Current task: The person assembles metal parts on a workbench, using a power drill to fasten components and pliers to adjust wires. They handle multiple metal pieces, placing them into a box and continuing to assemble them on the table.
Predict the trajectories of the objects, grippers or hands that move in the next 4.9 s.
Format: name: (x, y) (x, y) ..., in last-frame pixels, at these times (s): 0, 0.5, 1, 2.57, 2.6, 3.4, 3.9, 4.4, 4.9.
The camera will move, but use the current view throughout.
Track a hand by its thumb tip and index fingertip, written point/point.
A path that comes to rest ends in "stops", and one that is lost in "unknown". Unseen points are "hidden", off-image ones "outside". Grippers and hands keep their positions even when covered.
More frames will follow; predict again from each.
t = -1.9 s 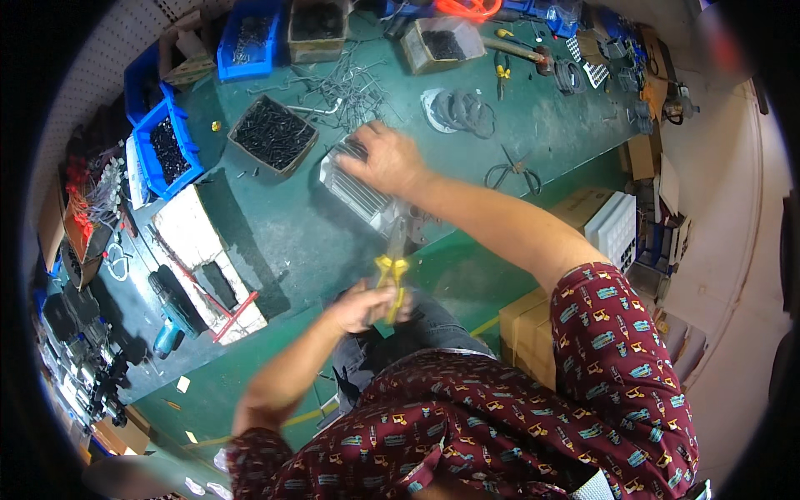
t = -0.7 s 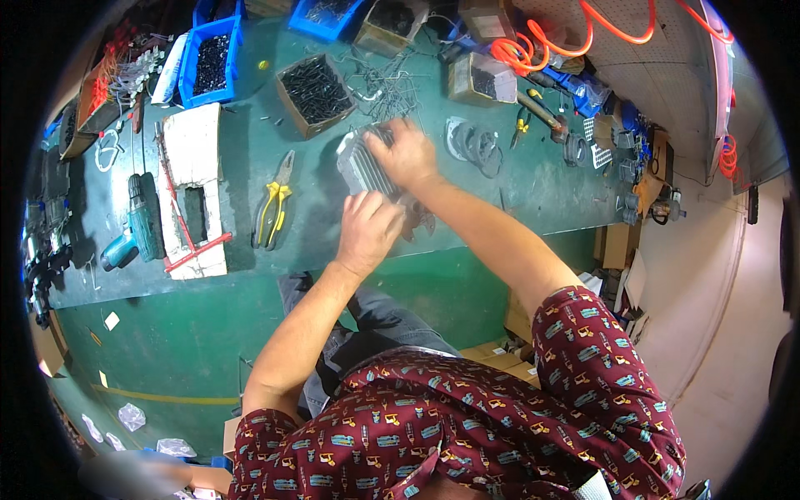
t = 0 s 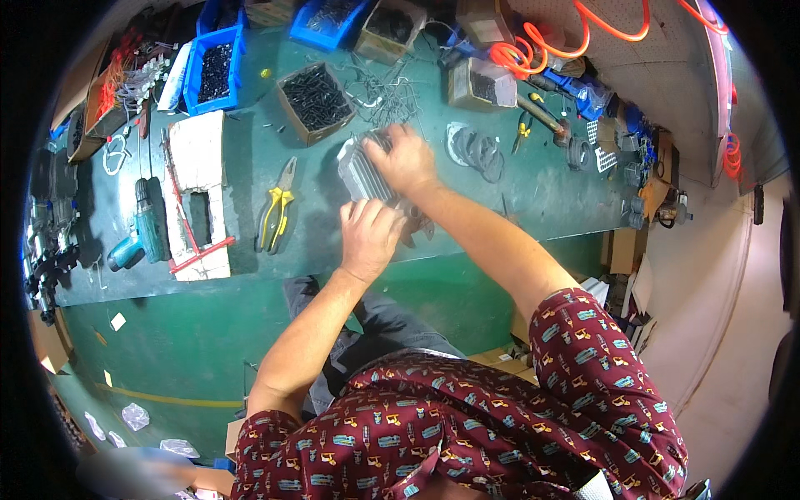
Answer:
yellow-handled combination pliers: (278, 205) (280, 201) (308, 251) (367, 259) (365, 254) (345, 273) (292, 226) stops
left hand: (401, 224)/(397, 216) (290, 234)/(273, 209) (326, 276)/(332, 276) (370, 292)/(382, 293) (364, 286)/(374, 288) (355, 298)/(353, 299) (376, 234)/(378, 213) (388, 221)/(388, 213) (389, 222)/(389, 215)

